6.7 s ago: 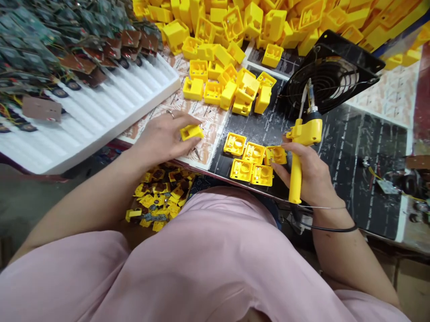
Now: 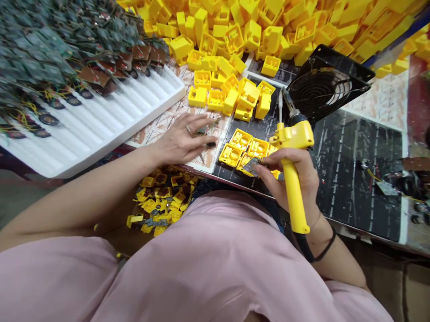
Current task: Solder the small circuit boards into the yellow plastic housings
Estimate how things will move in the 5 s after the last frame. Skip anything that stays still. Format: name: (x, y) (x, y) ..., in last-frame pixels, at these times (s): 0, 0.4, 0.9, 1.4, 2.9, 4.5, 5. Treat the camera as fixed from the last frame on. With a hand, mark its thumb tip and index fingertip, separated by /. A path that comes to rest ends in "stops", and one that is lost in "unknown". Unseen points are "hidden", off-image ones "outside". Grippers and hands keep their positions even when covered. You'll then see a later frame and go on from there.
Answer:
yellow soldering gun: (288, 152) (288, 148) (295, 157) (370, 180) (296, 174) hidden (289, 190)
small green circuit board with speaker: (251, 165) (250, 161) (204, 164) (212, 150) hidden hidden hidden
small green circuit board with speaker: (200, 132) (195, 109) stops
left hand: (205, 145)/(212, 137) (230, 153)/(244, 146) (230, 150)/(227, 154) (218, 147)/(219, 149) (221, 147)/(218, 152) (216, 159)/(214, 160) (214, 159)/(213, 161)
right hand: (255, 167)/(268, 161) (250, 162)/(265, 158) (253, 169)/(268, 163) (417, 205)/(367, 158) (284, 176)/(304, 155) unknown

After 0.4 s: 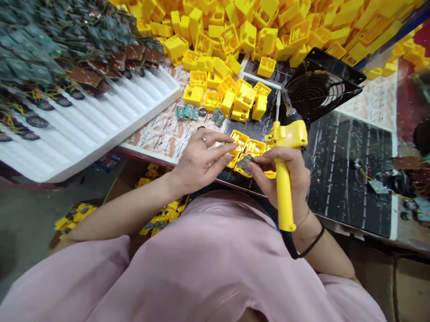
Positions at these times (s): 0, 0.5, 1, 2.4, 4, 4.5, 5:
yellow soldering gun: (283, 150) (290, 159) (361, 180) (290, 175) hidden (284, 191) (300, 175)
small green circuit board with speaker: (246, 164) (200, 168) (208, 153) hidden hidden hidden (199, 159)
left hand: (226, 156)/(240, 148) (226, 152)/(223, 156) (214, 149)/(215, 151) (217, 149)/(214, 154) (212, 161)/(211, 163) (211, 161)/(210, 163) (212, 110)/(211, 111)
right hand: (246, 164)/(261, 160) (249, 172)/(263, 166) (404, 204)/(358, 159) (280, 178)/(298, 157) unknown

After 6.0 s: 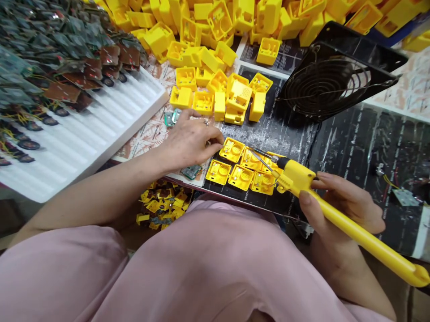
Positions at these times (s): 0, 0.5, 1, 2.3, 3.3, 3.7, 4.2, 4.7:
yellow soldering gun: (308, 190) (280, 182) (293, 182) (300, 182) (309, 187) (262, 140) (260, 144) (299, 195)
left hand: (220, 142)/(219, 146) (224, 140)/(221, 145) (224, 142)/(221, 146) (219, 135)/(221, 130) (216, 140)/(219, 142) (212, 145)/(214, 149) (221, 150)/(222, 155) (216, 154)/(216, 157)
right hand: (292, 189)/(314, 177) (260, 182)/(277, 187) (279, 183)/(292, 191) (282, 181)/(322, 162) (297, 205)/(316, 160) (243, 153)/(232, 146) (236, 161)/(236, 149) (289, 199)/(303, 178)

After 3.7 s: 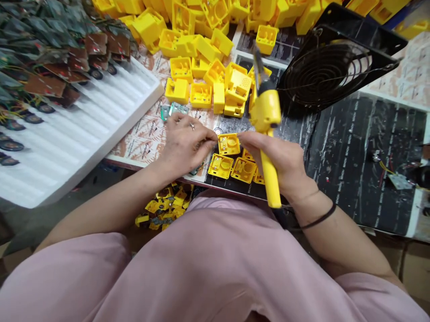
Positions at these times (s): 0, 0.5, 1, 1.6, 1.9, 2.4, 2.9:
yellow soldering gun: (265, 130) (263, 135) (305, 182) (289, 178) (307, 179) (316, 176) hidden
left hand: (212, 139)/(214, 143) (222, 144)/(222, 149) (217, 148)/(216, 151) (218, 146)/(218, 150) (218, 146)/(219, 149) (219, 148)/(222, 151) (171, 116)/(177, 114)
right hand: (246, 144)/(234, 138) (239, 153)/(238, 141) (293, 188)/(309, 165) (275, 186)/(283, 190) (295, 189)/(296, 188) (295, 173)/(337, 157) unknown

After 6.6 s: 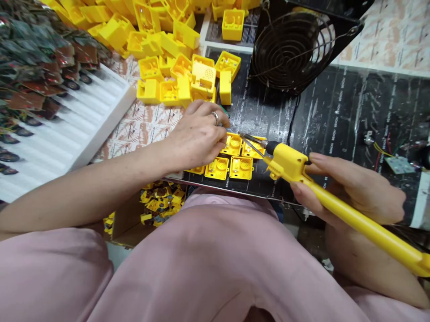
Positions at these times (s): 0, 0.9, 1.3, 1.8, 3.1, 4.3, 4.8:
yellow soldering gun: (302, 178) (274, 179) (288, 178) (283, 177) (314, 178) (344, 187) (317, 189)
small green circuit board with speaker: (224, 112) (224, 112) hidden hidden (222, 118) (205, 129) (205, 129)
left hand: (225, 140)/(218, 147) (220, 134)/(218, 138) (220, 133)/(219, 138) (220, 134)/(217, 141) (219, 100)/(217, 104) (177, 96)/(180, 107) (206, 163)/(204, 169)
right hand: (288, 179)/(294, 156) (261, 182)/(270, 187) (273, 182)/(284, 186) (269, 178)/(277, 183) (292, 172)/(316, 163) (357, 186)/(370, 160) (350, 182)/(317, 159)

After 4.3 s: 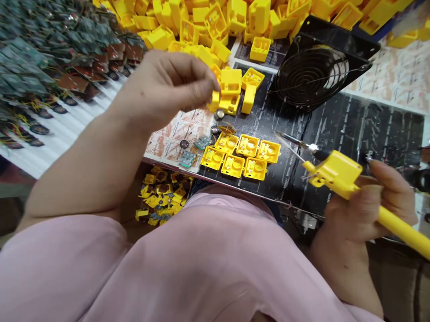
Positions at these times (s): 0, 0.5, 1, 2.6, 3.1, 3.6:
yellow soldering gun: (353, 191) (327, 194) hidden (279, 208) (286, 203) (294, 198)
left hand: (221, 96)/(219, 106) (224, 160)/(219, 166) (222, 162)/(216, 167) (224, 162)/(217, 166) (225, 162)/(217, 167) (219, 158)/(217, 161)
right hand: (366, 189)/(375, 169) (358, 187)/(327, 167) unknown

